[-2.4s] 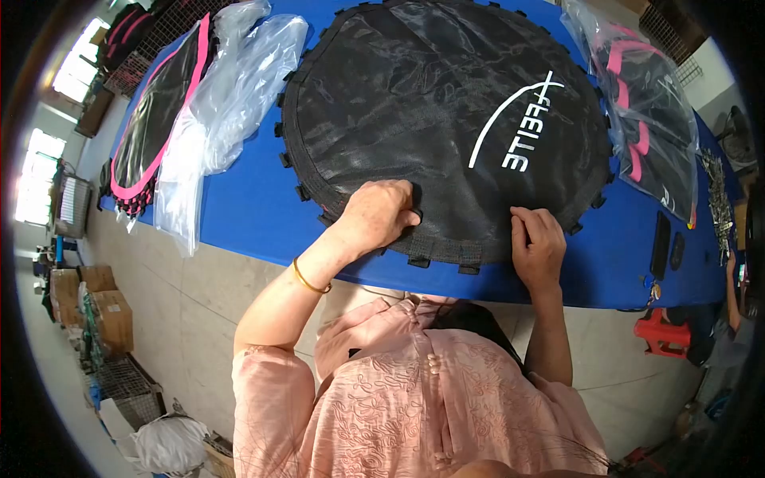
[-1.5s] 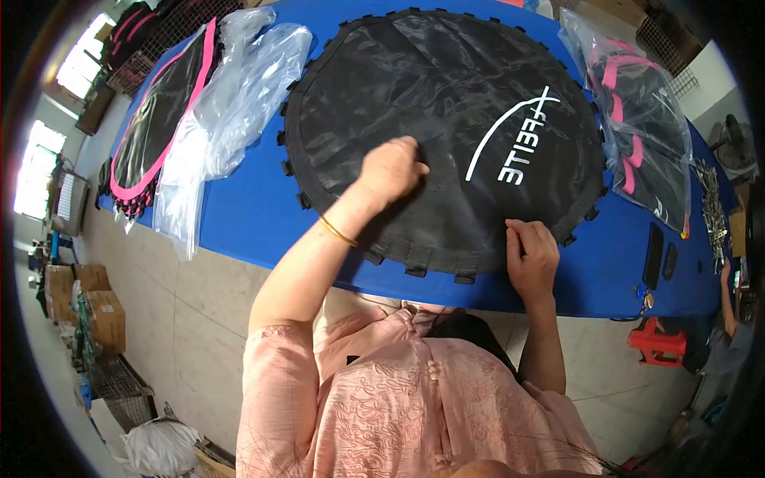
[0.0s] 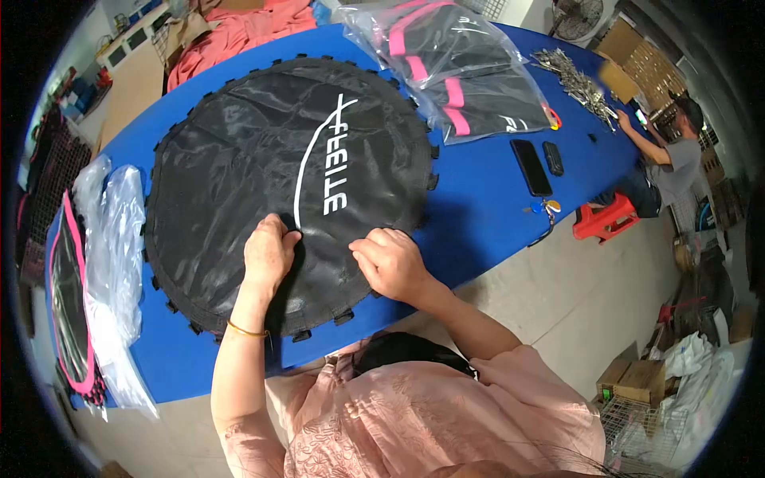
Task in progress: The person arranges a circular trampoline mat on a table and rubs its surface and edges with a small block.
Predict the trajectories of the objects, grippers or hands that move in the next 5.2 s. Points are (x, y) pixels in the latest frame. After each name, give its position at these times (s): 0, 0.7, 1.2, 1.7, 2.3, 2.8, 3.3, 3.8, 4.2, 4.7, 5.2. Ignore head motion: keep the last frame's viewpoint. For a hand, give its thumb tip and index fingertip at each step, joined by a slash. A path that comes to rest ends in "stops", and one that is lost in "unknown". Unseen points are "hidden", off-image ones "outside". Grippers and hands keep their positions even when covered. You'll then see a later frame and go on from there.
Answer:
small black block: (293, 231) (302, 245) (309, 267) (323, 282) (285, 249) (273, 229) (304, 241) (315, 279) (251, 286) (283, 306) (281, 320)
left hand: (297, 236)/(282, 233) (302, 250)/(288, 249) (309, 274)/(295, 271) (324, 289)/(309, 283) (286, 254)/(272, 253) (275, 233)/(261, 232) (305, 247)/(291, 241) (317, 284)/(301, 277) (254, 292)/(241, 293) (280, 316)/(276, 305) (284, 324)/(277, 316)
right hand: (359, 255)/(356, 249) (358, 258)/(358, 251) (333, 278)/(335, 271) (334, 282)/(334, 277) (365, 245)/(358, 240) (364, 244)/(358, 240) (362, 245)/(357, 240) (364, 245)/(357, 240) (363, 245)/(358, 239) (349, 256)/(341, 247) (288, 320)/(281, 313)

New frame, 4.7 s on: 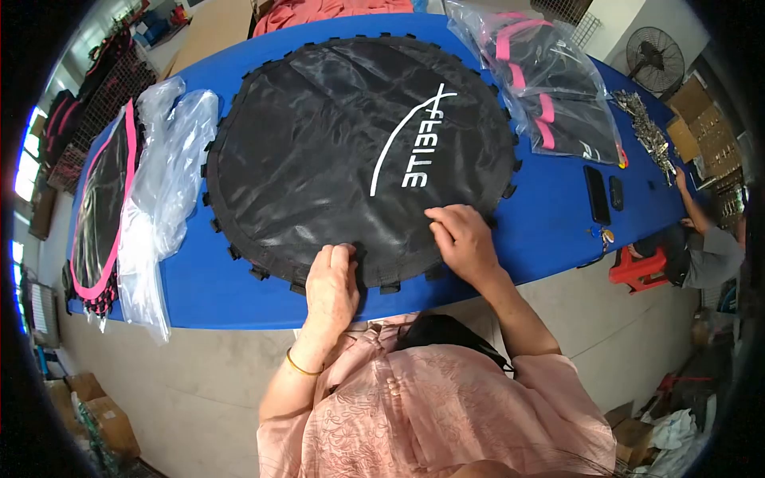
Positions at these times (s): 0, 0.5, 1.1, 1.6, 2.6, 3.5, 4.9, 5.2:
small black block: (356, 256) (352, 268) (481, 180) (476, 180) (406, 207) (361, 199) (343, 118) (298, 129)
right hand: (435, 224)/(431, 214) (361, 269)/(356, 260) (485, 182)/(489, 177) (480, 188)/(483, 179) (413, 208)/(414, 202) (369, 198)/(368, 193) (346, 120)/(347, 114) (303, 128)/(303, 123)

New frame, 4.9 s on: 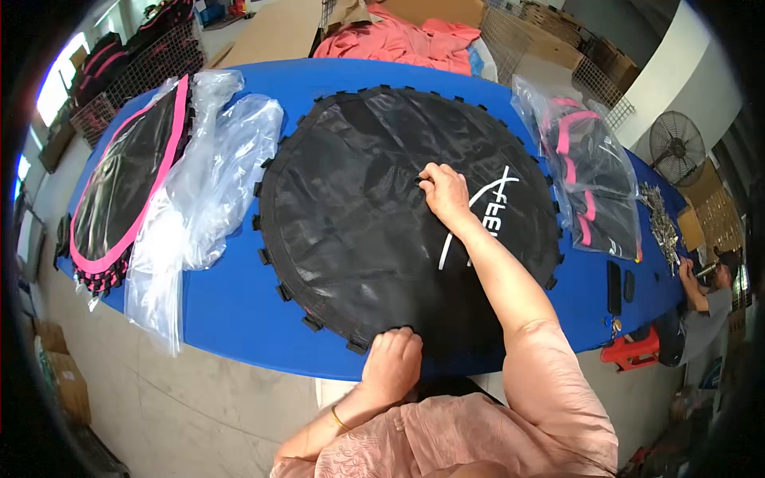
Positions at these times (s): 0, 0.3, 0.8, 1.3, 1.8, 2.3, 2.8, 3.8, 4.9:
small black block: (418, 180) (370, 177) (423, 156) (429, 152) (327, 190) (441, 170) (413, 153) (417, 188) (369, 161)
right hand: (420, 183)/(423, 177) (375, 178)/(377, 173) (424, 159)/(429, 153) (431, 154)/(437, 150) (334, 190)/(335, 184) (444, 172)/(447, 166) (414, 155)/(420, 151) (419, 192)/(423, 185) (374, 163)/(378, 156)

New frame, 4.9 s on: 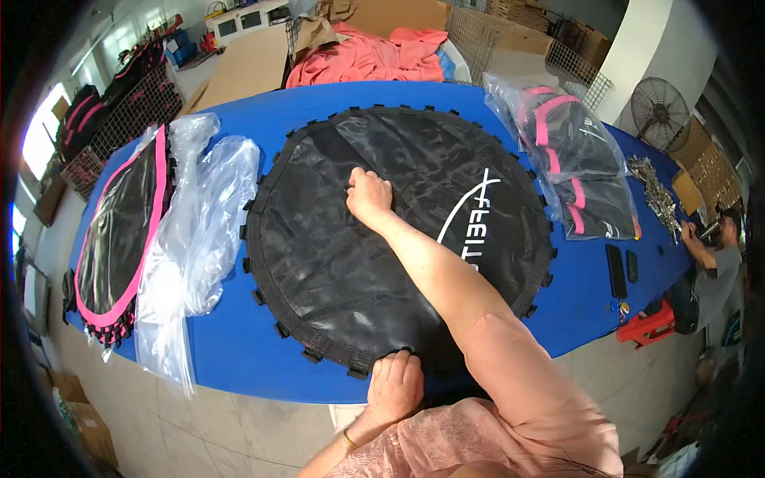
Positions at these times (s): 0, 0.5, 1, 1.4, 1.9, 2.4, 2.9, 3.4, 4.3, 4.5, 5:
small black block: (348, 188) (486, 190) (487, 198) (437, 179) (339, 191) (406, 188) (317, 266) (373, 197) (448, 188) (507, 205) (485, 200)
right hand: (352, 188)/(355, 181) (490, 191)/(493, 186) (494, 200)/(496, 196) (440, 181)/(443, 175) (344, 192)/(348, 185) (406, 190)/(411, 183) (324, 264)/(323, 257) (377, 199)/(380, 193) (452, 192)/(456, 185) (510, 206)/(514, 200) (487, 203)/(494, 198)

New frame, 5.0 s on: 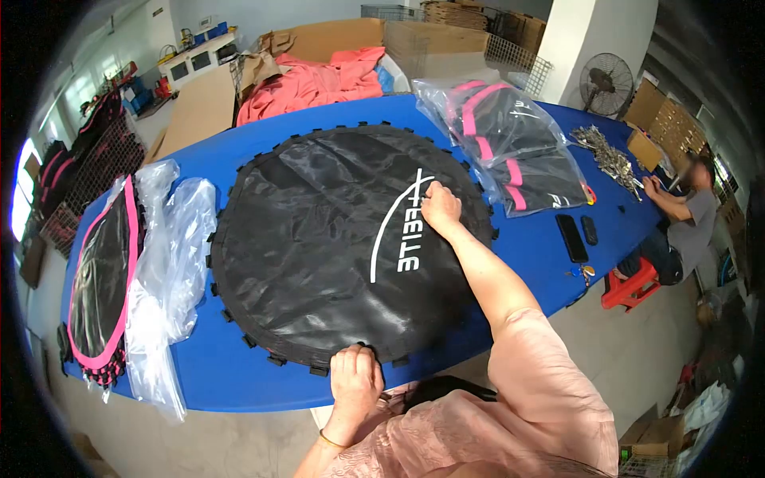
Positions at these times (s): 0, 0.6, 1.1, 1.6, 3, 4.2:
small black block: (422, 197) (349, 185) (304, 207) (372, 181) (318, 242) (260, 314)
right hand: (424, 200)/(431, 193) (350, 187)/(355, 180) (307, 207)/(310, 200) (372, 182)/(378, 177) (322, 243)/(323, 236) (264, 312)/(262, 306)

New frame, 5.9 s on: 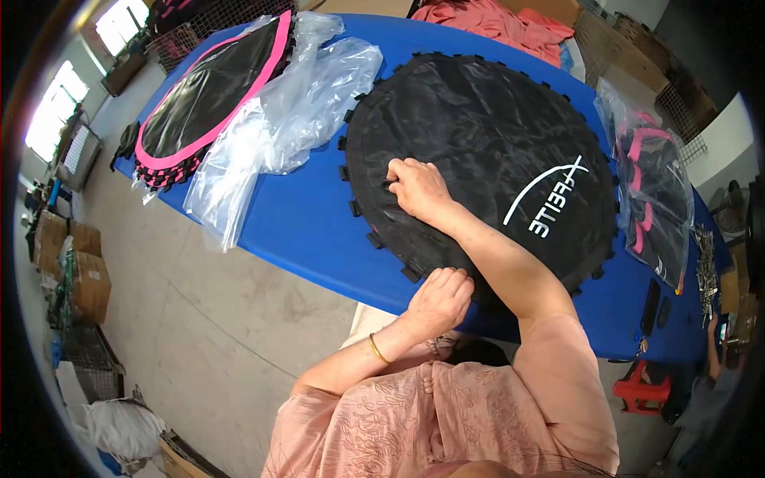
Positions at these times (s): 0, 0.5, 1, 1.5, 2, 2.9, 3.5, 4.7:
small black block: (387, 185) (377, 175) (431, 158) (454, 152) (452, 144) (525, 183) (460, 190) (455, 211)
right hand: (392, 186)/(394, 178) (383, 176)/(384, 170) (434, 160)/(438, 153) (457, 154)/(462, 148) (459, 146)/(461, 141) (526, 185)/(533, 182) (462, 192)/(467, 185) (458, 215)/(464, 205)

